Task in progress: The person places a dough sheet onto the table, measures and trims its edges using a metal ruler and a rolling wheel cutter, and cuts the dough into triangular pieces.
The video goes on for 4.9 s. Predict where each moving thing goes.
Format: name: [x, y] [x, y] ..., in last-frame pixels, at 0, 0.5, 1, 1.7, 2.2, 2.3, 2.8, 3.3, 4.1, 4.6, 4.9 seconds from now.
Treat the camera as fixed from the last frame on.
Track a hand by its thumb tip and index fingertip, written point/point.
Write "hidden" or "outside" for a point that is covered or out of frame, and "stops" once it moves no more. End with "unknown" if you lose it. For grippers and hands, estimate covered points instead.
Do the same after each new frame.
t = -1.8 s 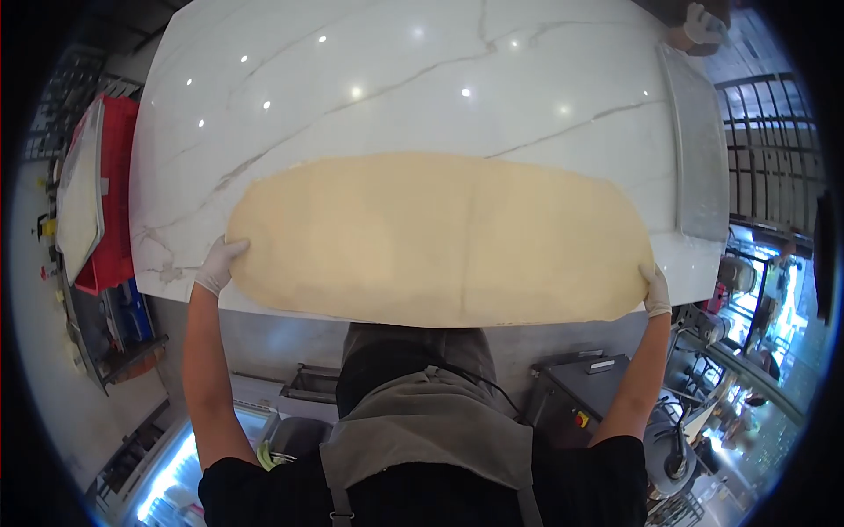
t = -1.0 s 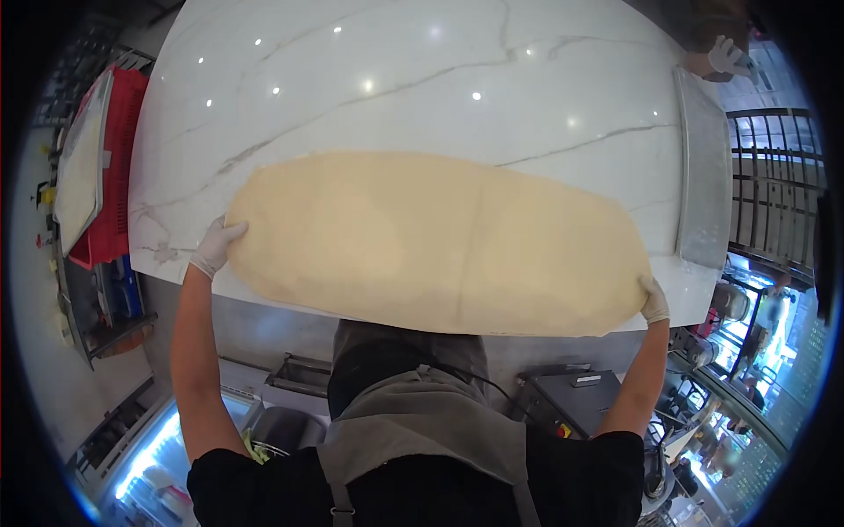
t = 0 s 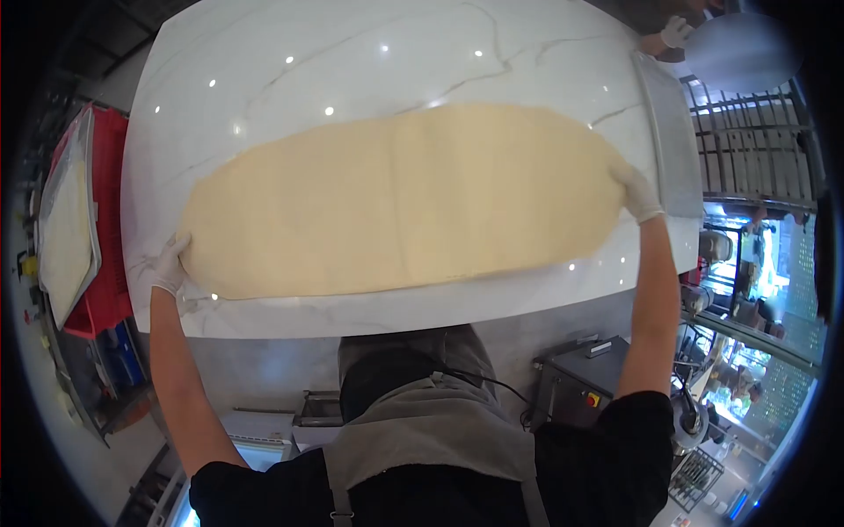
large dough sheet: [406, 202] [426, 199] [533, 183] [527, 191] [523, 196] [524, 197] [516, 190] [509, 195] [506, 235] [502, 233] [514, 233]
left hand: [188, 237]/[194, 224] [189, 199]/[189, 166] [586, 184]/[576, 155] [443, 138]/[446, 104] [434, 123]/[425, 105] [430, 123]/[423, 103] [422, 209]/[389, 182] [443, 238]/[423, 218] [427, 279]/[411, 259] [410, 179]/[387, 172] [427, 186]/[405, 156]
right hand: [613, 169]/[605, 161] [592, 183]/[583, 177] [600, 171]/[566, 165] [595, 182]/[585, 176] [595, 203]/[589, 189] [596, 206]/[591, 190] [597, 207]/[598, 194] [592, 193]/[588, 183] [593, 236]/[584, 230] [590, 203]/[587, 203] [581, 207]/[600, 185]

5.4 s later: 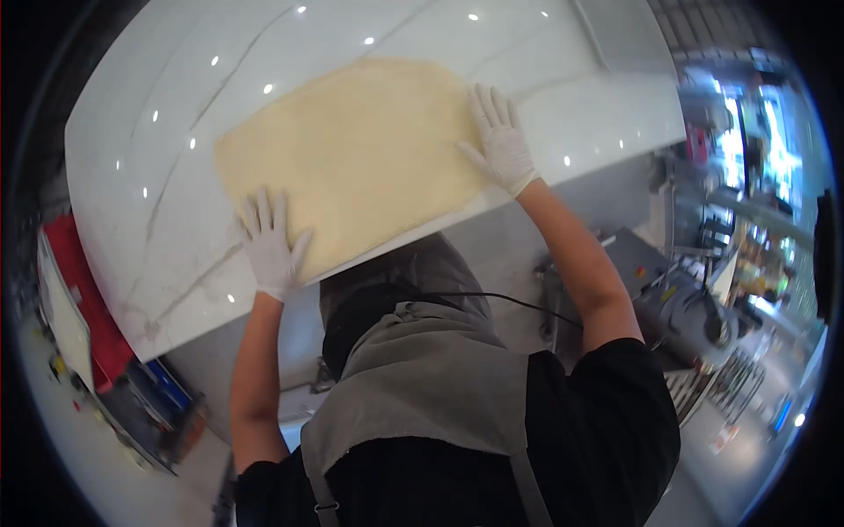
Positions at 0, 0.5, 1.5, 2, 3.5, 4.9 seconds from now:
metal ruler: hidden hidden hidden [505, 516] [282, 274] [306, 257]
wheel cutter with black handle: hidden hidden [466, 456] [466, 456] [645, 416] [470, 37]
left hand: [309, 230]/[281, 189] [347, 276]/[342, 239] [588, 357]/[587, 355] [548, 454]/[533, 444] [289, 292]/[297, 291] [316, 285]/[329, 282]
right hand: [461, 142]/[475, 94] [498, 363]/[530, 355] [469, 428]/[472, 434] [490, 515]/[493, 520] [648, 404]/[644, 389] [471, 35]/[471, 47]

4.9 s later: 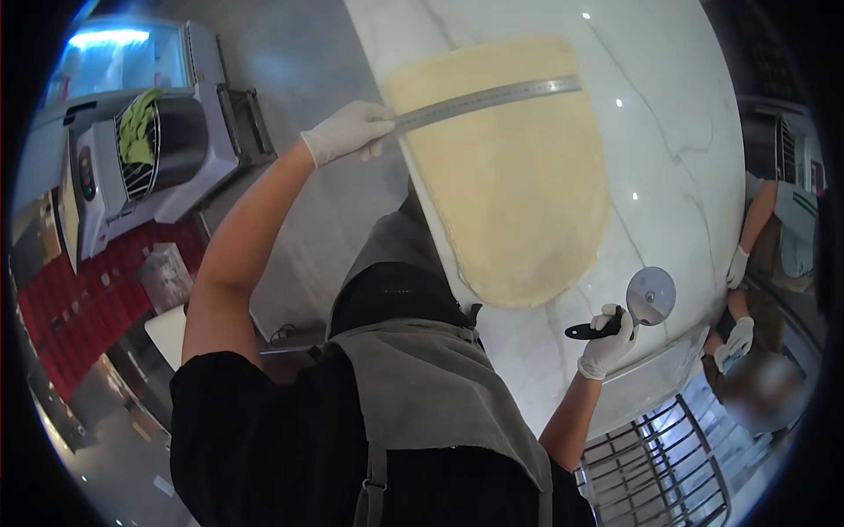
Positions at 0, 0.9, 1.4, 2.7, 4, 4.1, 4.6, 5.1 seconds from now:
metal ruler: [429, 115] [428, 113] [437, 114] [450, 108] [456, 106] [455, 106] [442, 108] [438, 102]
wheel cutter with black handle: [628, 314] [572, 234] [650, 168] [600, 111] [607, 118] [608, 119] [612, 144] [615, 158]
left hand: [394, 122]/[392, 136] [395, 122]/[386, 136] [400, 121]/[384, 141] [399, 121]/[379, 142] [399, 121]/[380, 142] [399, 121]/[380, 142] [400, 119]/[379, 140] [382, 131]/[367, 147]
right hand: [626, 311]/[616, 309] [569, 241]/[557, 243] [647, 171]/[640, 169] [570, 49]/[572, 60] [595, 111]/[595, 127] [598, 117]/[595, 129] [605, 151]/[607, 168] [610, 166]/[608, 180]

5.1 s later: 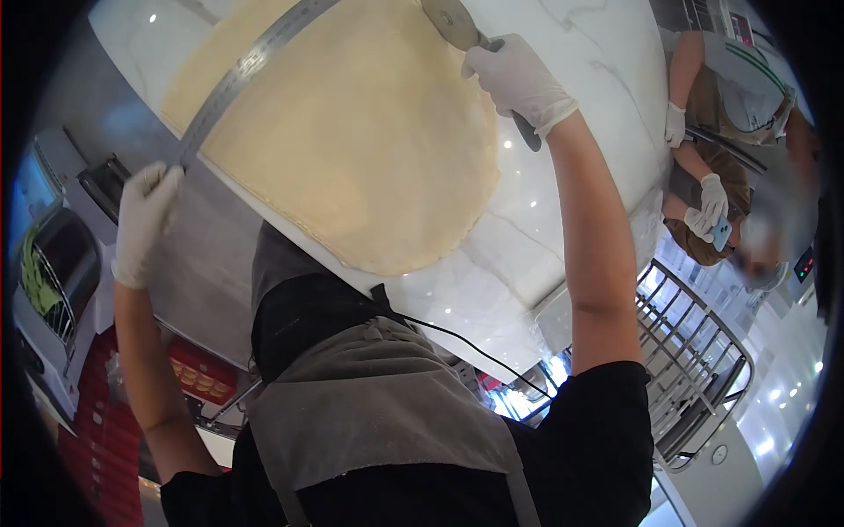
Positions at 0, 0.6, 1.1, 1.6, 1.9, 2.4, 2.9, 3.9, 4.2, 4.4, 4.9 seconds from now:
metal ruler: [224, 92] [324, 148] [313, 158] [321, 152] [322, 146] [319, 150] [323, 143] hidden hidden hidden outside
wheel cutter with black handle: [475, 46] [486, 59] [485, 64] [485, 62] [485, 63] [507, 96] [521, 127] [571, 232] [583, 236] stops
thin dough strip: hidden hidden hidden hidden hidden hidden hidden [408, 14] [408, 14] [459, 66] [571, 242]
left hand: [178, 167]/[174, 193] [272, 223]/[260, 235] [270, 214]/[268, 226] [274, 215]/[270, 227] [272, 213]/[269, 225] [272, 211]/[269, 226] [271, 208]/[263, 235] [81, 163]/[82, 183] [129, 10]/[119, 24] outside outside
right hand: [472, 59]/[477, 78] [476, 75]/[480, 87] [486, 82]/[483, 90] [486, 77]/[486, 85] [485, 80]/[484, 91] [501, 114]/[506, 124] [517, 142]/[514, 152] [553, 243]/[570, 239] outside outside [654, 267]/[646, 263]

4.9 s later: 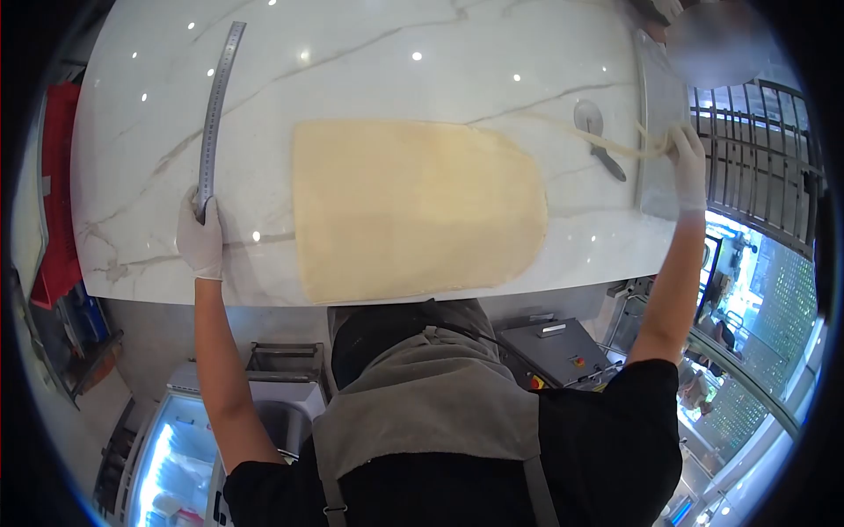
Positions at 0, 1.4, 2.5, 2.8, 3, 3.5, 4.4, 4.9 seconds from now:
metal ruler: [212, 119] [306, 229] [370, 249] [370, 247] [372, 252] [373, 258] [372, 269] [371, 273]
wheel cutter with black handle: [595, 140] [595, 140] [595, 140] [595, 140] [595, 140] [595, 140] [686, 213] [434, 310]
thin dough strip: [613, 145] [606, 151] [599, 184] stops
left hand: [210, 199]/[197, 188] [319, 347]/[325, 350] [372, 341]/[365, 335] [371, 341]/[366, 336] [374, 332]/[378, 327] [372, 306]/[381, 311] [372, 307]/[379, 313] [371, 307]/[373, 308]
right hand: [672, 127]/[665, 127] [625, 137]/[639, 121] [387, 126]/[380, 122] [385, 128]/[379, 122] [384, 124]/[377, 119] [483, 117]/[472, 82] [679, 184]/[660, 180] [449, 312]/[431, 300]

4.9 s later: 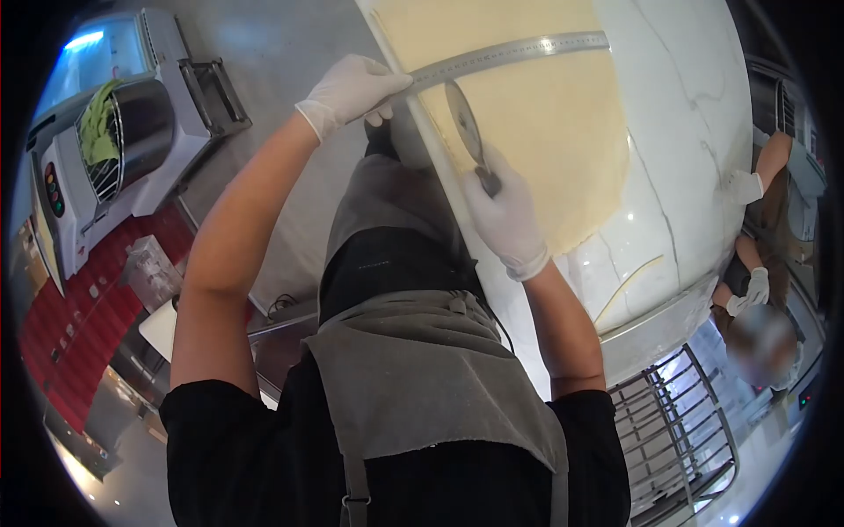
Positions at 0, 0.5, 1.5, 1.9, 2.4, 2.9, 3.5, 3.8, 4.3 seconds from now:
metal ruler: [455, 67] [455, 67] [460, 58] [531, 87] [424, 111] [472, 121] [469, 125] [468, 127] [467, 131]
wheel cutter with black handle: [475, 148] [462, 131] [567, 218] [634, 286] [630, 281] stops
left hand: [410, 80]/[395, 93] [408, 81]/[396, 93] [402, 80]/[394, 90] [358, 73]/[363, 37] [420, 113]/[461, 87] outside outside outside outside
right hand: [471, 174]/[469, 146] [458, 155]/[456, 124] [544, 221]/[538, 228] [622, 285]/[641, 293] [502, 282]/[490, 285] [544, 269]/[528, 278] [539, 268]/[530, 269] stops

